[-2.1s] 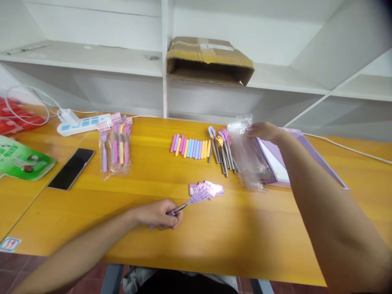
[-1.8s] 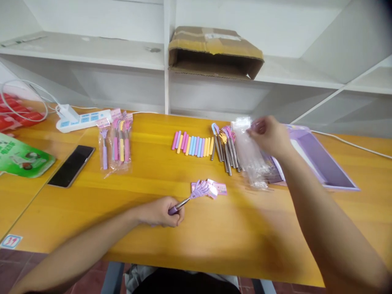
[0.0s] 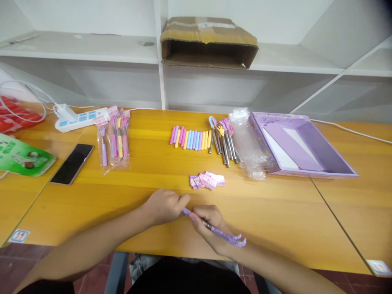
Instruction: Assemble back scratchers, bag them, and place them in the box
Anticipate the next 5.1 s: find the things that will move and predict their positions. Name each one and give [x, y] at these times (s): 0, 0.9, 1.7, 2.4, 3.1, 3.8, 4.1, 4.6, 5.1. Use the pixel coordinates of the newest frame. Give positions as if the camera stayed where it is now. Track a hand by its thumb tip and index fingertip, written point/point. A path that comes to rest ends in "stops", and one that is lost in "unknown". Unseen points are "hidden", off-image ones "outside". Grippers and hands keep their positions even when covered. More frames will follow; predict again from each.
purple claw back scratcher with metal shaft: [220, 234] [227, 239] [222, 227] [236, 235] [240, 233] [260, 221] [333, 181] [237, 139] [233, 141]
purple handle grip: [185, 212] [190, 214] [188, 210] [196, 211] [193, 209] [146, 160] [147, 140] [170, 136] [169, 139]
left hand: [186, 206]/[180, 205] [184, 203]/[182, 206] [182, 194]/[177, 206] [188, 192]/[183, 205] [185, 189]/[181, 203] [147, 159]/[145, 168] [145, 146]/[146, 142] [165, 140]/[166, 140] [143, 129]/[144, 133]
right hand: [189, 214]/[206, 228] [200, 217]/[211, 238] [193, 207]/[203, 227] [210, 213]/[216, 233] [216, 213]/[222, 235] [240, 205]/[251, 230] [279, 165]/[278, 178] [231, 134]/[232, 134] [229, 134]/[233, 137]

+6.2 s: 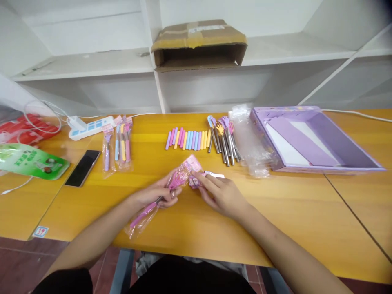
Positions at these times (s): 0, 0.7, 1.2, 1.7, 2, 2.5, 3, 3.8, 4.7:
pink claw back scratcher with metal shaft: [167, 189] [160, 185] [172, 207] [201, 194] [198, 192] [188, 169] [209, 211] [208, 209] [203, 257]
pink handle grip: [143, 216] [140, 209] [143, 223] [175, 205] [174, 204] [169, 187] [180, 204] [180, 195] [179, 218]
clear plastic bag: [158, 200] [160, 188] [161, 207] [251, 165] [263, 131] [245, 142] stops
pink paper label: [192, 165] [213, 176] [206, 179] stops
left hand: [170, 204]/[185, 169] [167, 195]/[178, 186] [182, 218]/[182, 214] [182, 219]/[184, 218] [181, 211]/[175, 212] [179, 197]/[167, 193] [182, 203]/[176, 206] [176, 185]/[172, 191] [184, 201]/[174, 208]
right hand: [203, 187]/[192, 171] [215, 169]/[217, 174] [198, 192]/[194, 191] [243, 167]/[240, 169] [266, 107]/[267, 108] [237, 131]/[244, 120] [180, 200]/[190, 215] [186, 198]/[199, 209] [181, 251]/[198, 257]

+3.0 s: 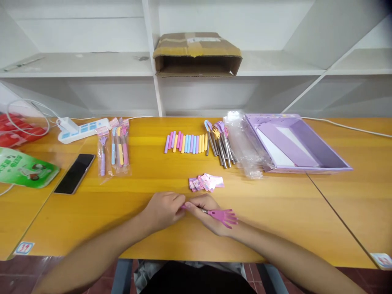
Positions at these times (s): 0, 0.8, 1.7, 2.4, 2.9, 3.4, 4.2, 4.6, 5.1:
pink claw back scratcher with metal shaft: [211, 213] [211, 211] [209, 260] [239, 201] [228, 134] [222, 143] [229, 145] stops
pink handle grip: [183, 207] [182, 198] [184, 222] [153, 155] [161, 146] [164, 145] stops
blue claw back scratcher with metal shaft: [114, 136] [114, 136] [114, 136] [114, 136] [114, 136] [114, 136] [114, 136] [117, 136] [165, 172]
blue handle grip: [113, 154] [113, 154] [113, 154] [113, 154] [113, 154] [113, 154] [113, 154] [115, 157] [140, 193]
clear plastic bag: [113, 146] [113, 146] [113, 146] [113, 146] [113, 146] [113, 146] [113, 146] [116, 148] [154, 182]
pink paper label: hidden hidden hidden hidden hidden hidden hidden [118, 121] [192, 154]
left hand: [184, 207]/[178, 209] [177, 189]/[173, 195] [187, 204]/[177, 213] [152, 162]/[151, 161] [162, 151]/[161, 145] [163, 151]/[165, 145] [118, 138]/[108, 135] [118, 140]/[109, 133] [164, 171]/[176, 157]
right hand: [185, 204]/[194, 218] [190, 201]/[202, 211] [187, 257]/[206, 260] [224, 200]/[221, 212] [225, 134]/[226, 130] [223, 140]/[224, 136] [223, 138]/[226, 145] [221, 140]/[221, 147] [211, 173]/[207, 174]

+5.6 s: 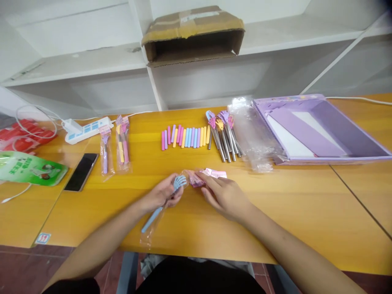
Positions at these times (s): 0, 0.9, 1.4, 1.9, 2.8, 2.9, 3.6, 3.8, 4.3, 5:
blue claw back scratcher with metal shaft: [173, 191] [164, 187] [179, 205] [196, 198] [193, 193] [192, 193] [192, 193] [192, 195] [200, 233] [237, 220]
blue handle grip: [152, 219] [143, 215] [151, 225] [166, 218] [164, 214] [163, 214] [164, 214] [164, 215] [177, 209] [150, 174]
clear plastic bag: [163, 204] [161, 193] [171, 210] [268, 127] [252, 135] [251, 135] [250, 141] [252, 141] [245, 135] [245, 135]
pink paper label: [195, 177] [208, 178] stops
left hand: [179, 187]/[186, 184] [173, 183]/[177, 178] [188, 210]/[188, 205] [187, 215]/[190, 218] [182, 209]/[188, 211] [182, 210]/[188, 211] [183, 209]/[188, 211] [184, 208]/[190, 210] [185, 209]/[182, 206] [153, 173]/[150, 181]
right hand: [204, 187]/[196, 172] [211, 170]/[213, 176] [206, 187]/[201, 185] [285, 105]/[281, 114] [243, 126]/[254, 114] [241, 123]/[251, 116] [235, 121]/[236, 114] [235, 120]/[237, 110] [191, 214]/[200, 198] [217, 202]/[235, 221]

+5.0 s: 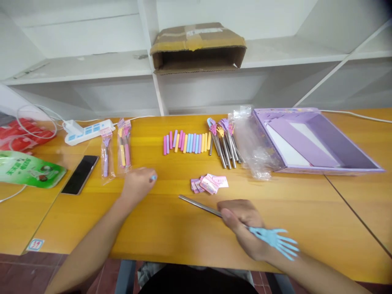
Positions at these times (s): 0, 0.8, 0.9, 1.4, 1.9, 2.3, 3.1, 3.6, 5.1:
blue claw back scratcher with metal shaft: [245, 226] [223, 140] stops
blue handle grip: [153, 178] [160, 145] stops
yellow claw back scratcher with metal shaft: [121, 138] [119, 136] [119, 135] [119, 134] [129, 142] [179, 183] [172, 206] [169, 197] [191, 191]
yellow handle grip: [123, 155] [122, 157] [122, 157] [121, 158] [125, 173] [154, 219] [143, 232] [144, 228] [168, 217]
clear plastic bag: [122, 148] [121, 148] [120, 148] [120, 148] [128, 157] [171, 195] [164, 212] [165, 204] [252, 142]
purple paper label: hidden hidden hidden [117, 116] [133, 119] [199, 157] [197, 186] [216, 180] [210, 184]
left hand: [155, 176]/[152, 184] [144, 140]/[144, 137] [132, 139]/[131, 136] [125, 141]/[115, 130] [133, 153]/[131, 144] [177, 198]/[183, 167] [185, 203]/[190, 185] [178, 194]/[185, 191] [184, 208]/[187, 213]
right hand: [223, 208]/[240, 227] [219, 140]/[221, 140] [220, 143]/[222, 144] [225, 171]/[228, 177] [216, 181]/[213, 182] [205, 191]/[198, 172] [204, 189]/[201, 184] [220, 176]/[221, 182] [258, 119]/[264, 112]

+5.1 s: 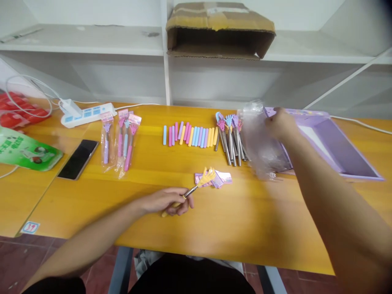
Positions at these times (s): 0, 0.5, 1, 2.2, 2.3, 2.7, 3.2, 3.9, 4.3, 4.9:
yellow claw back scratcher with metal shaft: [198, 185] [214, 224] [215, 222] [209, 257] [216, 256] [290, 209] [245, 128] [237, 136] [237, 133] [246, 135]
yellow handle grip: [171, 209] [187, 208] [187, 204] [178, 210] [178, 203] [167, 149] [162, 134] [163, 137] stops
bagged pink back scratcher: [130, 145] [130, 145] [130, 145] [130, 145] [130, 145] [130, 145] [130, 145] [130, 145] [127, 147] [160, 216]
left hand: [190, 201]/[191, 206] [192, 208]/[185, 209] [186, 192]/[181, 201] [185, 199]/[177, 208] [181, 191]/[173, 200] [163, 163]/[164, 159] [164, 141]/[163, 132] [159, 138]/[160, 132] [133, 133]/[122, 125] [182, 193]/[186, 180]
right hand: [270, 117]/[276, 111] [189, 215]/[200, 220] [194, 208]/[208, 221] [191, 261]/[219, 270] [194, 262]/[224, 273] [260, 206]/[244, 212] [243, 133]/[244, 127] [236, 135]/[240, 134] [235, 134]/[235, 134] [201, 194]/[188, 178]

